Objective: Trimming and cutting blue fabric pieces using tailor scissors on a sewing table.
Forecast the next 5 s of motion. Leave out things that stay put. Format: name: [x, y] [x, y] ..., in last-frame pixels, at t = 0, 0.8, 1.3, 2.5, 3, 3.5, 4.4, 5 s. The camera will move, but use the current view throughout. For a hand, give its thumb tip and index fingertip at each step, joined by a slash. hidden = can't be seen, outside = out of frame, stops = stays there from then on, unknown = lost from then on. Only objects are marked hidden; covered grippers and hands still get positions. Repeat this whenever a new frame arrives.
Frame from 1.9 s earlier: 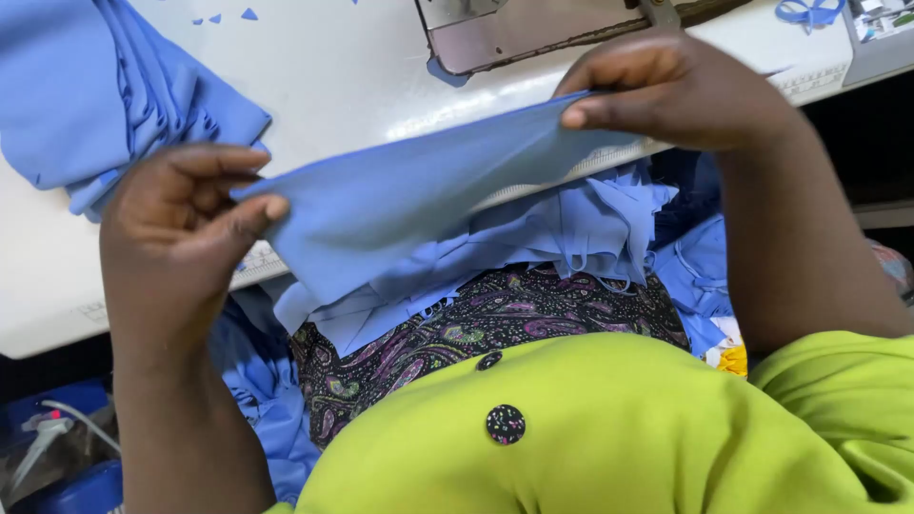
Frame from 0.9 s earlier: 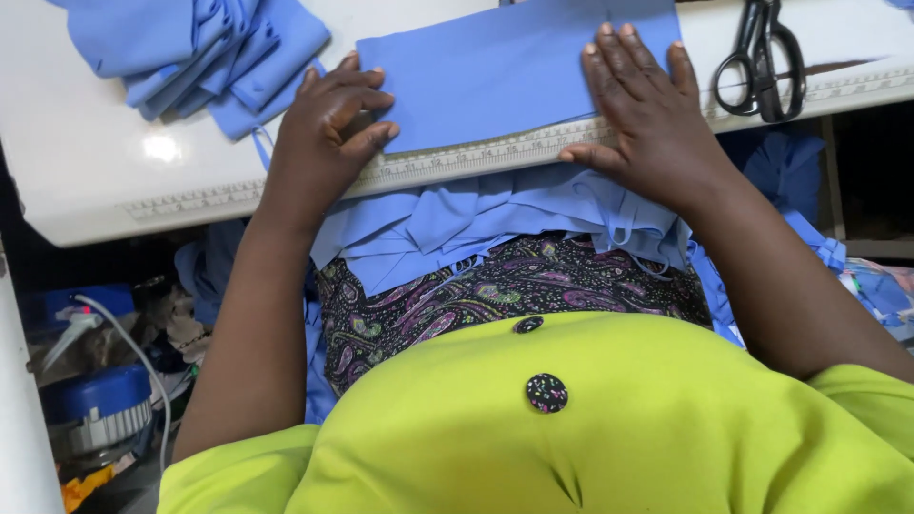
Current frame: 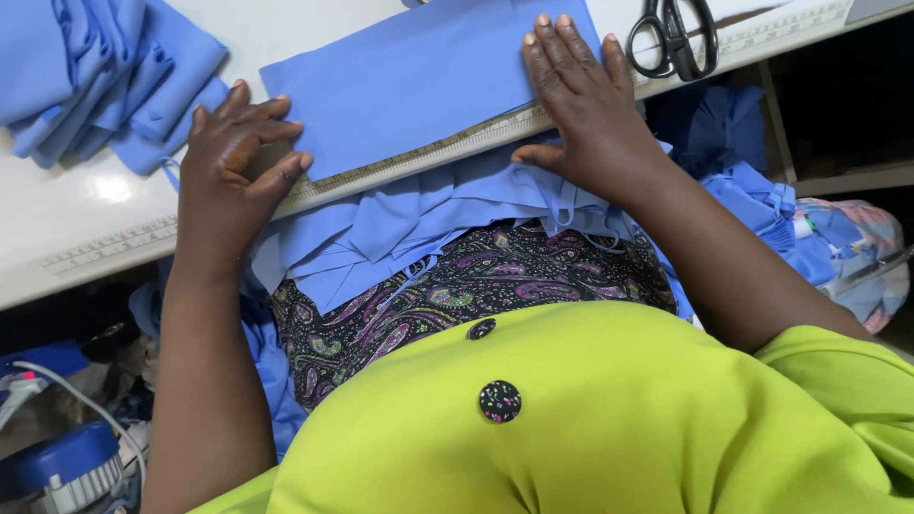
black-handled tailor scissors: [671, 29] [671, 29] [671, 29] [671, 29] [682, 6] [673, 37] [531, 124] [479, 100]
folded blue fabric piece: [421, 83] [419, 86] [413, 90] [402, 73] [392, 76] [386, 81] [370, 125] [354, 132]
left hand: [304, 160]/[298, 131] [298, 172]/[303, 168] [305, 177]/[299, 166] [488, 110]/[515, 103] [468, 115]/[495, 107] [430, 130]/[452, 92] [425, 150]/[434, 120] [427, 143]/[431, 122]
right hand: [518, 157]/[525, 43] [524, 147]/[521, 50] [528, 141]/[541, 39] [534, 139]/[527, 60] [605, 82]/[617, 30] [663, 108]/[674, 100] [549, 204]/[599, 183] [495, 195]/[553, 154]

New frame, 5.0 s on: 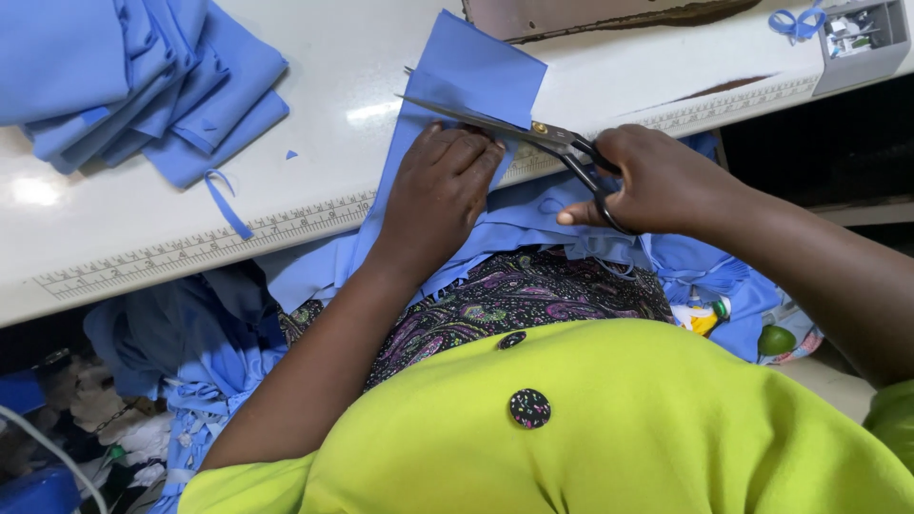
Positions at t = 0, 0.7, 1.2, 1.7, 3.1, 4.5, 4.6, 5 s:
black-handled tailor scissors: [546, 136] [620, 143] [677, 173] [666, 184] [602, 171] [529, 113] [531, 117] [554, 123]
folded blue fabric piece: [421, 157] [424, 169] [445, 196] outside [403, 90] [440, 117] stops
small blue fabric offcut: [481, 74] [648, 56] hidden hidden hidden hidden hidden hidden
left hand: [493, 172]/[500, 153] [501, 163]/[508, 146] [480, 119]/[481, 113] outside [527, 147]/[433, 56] [469, 127]/[364, 42] stops
right hand: [559, 225]/[608, 189] [630, 167]/[630, 206] [662, 246]/[659, 255] [653, 262]/[660, 271] [615, 249]/[672, 230] [539, 189]/[593, 177] [541, 190]/[596, 182] [564, 206]/[622, 180]

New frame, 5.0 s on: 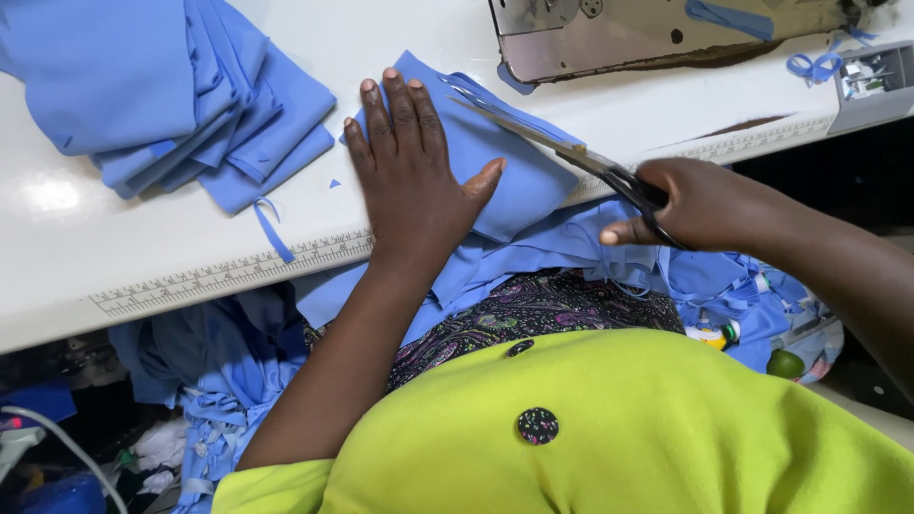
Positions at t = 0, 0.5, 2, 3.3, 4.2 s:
black-handled tailor scissors: [583, 156] [527, 121] [694, 219] [645, 258] [738, 159]
folded blue fabric piece: [478, 150] [471, 146] [536, 232] [561, 312] [446, 285]
left hand: [503, 159]/[411, 79] [504, 158]/[412, 79] [504, 172]/[494, 152] [566, 281]/[558, 275] [473, 278]/[452, 267]
right hand: [594, 237]/[651, 214] [536, 191]/[599, 179] [673, 295]/[732, 284] [653, 320]/[711, 304] [731, 201]/[740, 203]

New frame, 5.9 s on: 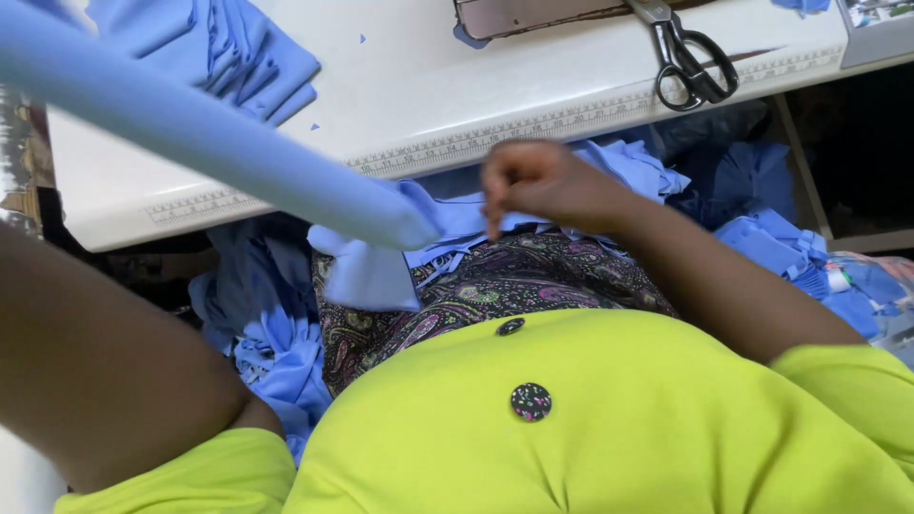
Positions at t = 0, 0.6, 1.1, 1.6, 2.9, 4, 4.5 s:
long blue fabric strip: [214, 143] [318, 97] [397, 66] [450, 97] [540, 75] [417, 82] [429, 77]
right hand: [499, 203]/[496, 198] [550, 214]/[515, 185] [632, 113]/[621, 61] [684, 97]/[693, 71] [819, 27]/[821, 22] [514, 97]/[521, 56] [510, 66]/[513, 49]

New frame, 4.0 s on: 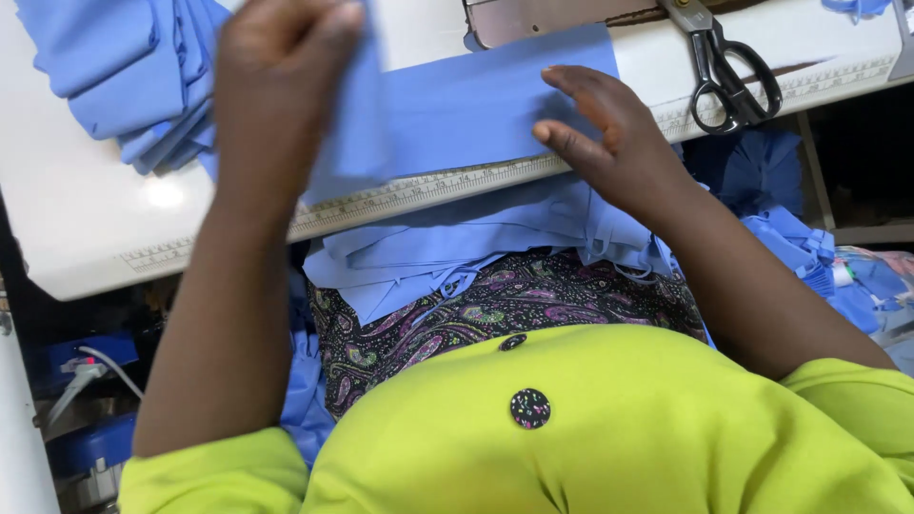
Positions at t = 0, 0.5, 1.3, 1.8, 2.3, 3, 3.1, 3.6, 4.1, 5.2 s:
long blue fabric strip: [428, 117] [438, 99] [432, 108] [433, 117] [449, 106] [472, 139] [466, 144] [499, 166] [471, 106] [483, 120]
left hand: [341, 17]/[342, 57] [295, 71]/[291, 96] [321, 104]/[302, 109] [323, 95]/[304, 93] [335, 111]/[320, 128] [373, 155]/[379, 144] [350, 162]/[356, 147] [340, 142]/[331, 133] [363, 163]/[360, 142] [364, 178]/[363, 158]
right hand: [541, 131]/[546, 74] [533, 86]/[534, 61] [506, 47]/[523, 27] [508, 62]/[526, 31] [534, 34]/[551, 21] [522, 88]/[499, 67] [530, 92]/[518, 78] [590, 123]/[581, 76] [567, 123]/[559, 106] [582, 146]/[583, 108]

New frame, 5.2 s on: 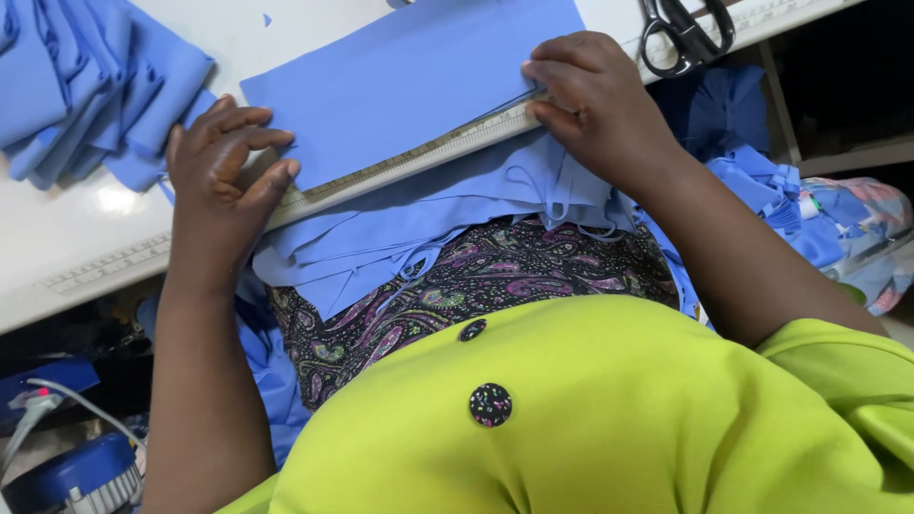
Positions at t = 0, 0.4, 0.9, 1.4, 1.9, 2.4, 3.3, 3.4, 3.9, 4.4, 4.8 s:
black-handled tailor scissors: [680, 29] [680, 29] [680, 29] [646, 15] [577, 153] [554, 155] [468, 114] [465, 112] [595, 89] [645, 131] [635, 124]
long blue fabric strip: [414, 89] [415, 85] [382, 77] [366, 111] [356, 142] [359, 138] [347, 148] [348, 150] [358, 152] [341, 152] [142, 16]
small blue fabric offcut: hidden hidden hidden hidden hidden hidden [401, 42] [401, 42] outside hidden hidden
left hand: [292, 167]/[287, 145] [300, 147]/[302, 124] [477, 105]/[504, 99] [424, 141]/[441, 108] [422, 151]/[427, 126] [422, 148]/[425, 125] [425, 149]/[421, 125] [425, 149]/[423, 122] [429, 129]/[424, 118] [329, 54]/[316, 44] outside
right hand: [527, 106]/[523, 63] [532, 108]/[529, 71] [537, 101]/[531, 67] [656, 100]/[667, 83] [616, 237]/[666, 211] [578, 253]/[632, 213] [495, 204]/[553, 171] [494, 189]/[554, 176] [603, 120]/[593, 168] [623, 211]/[614, 224] [611, 213]/[608, 228]

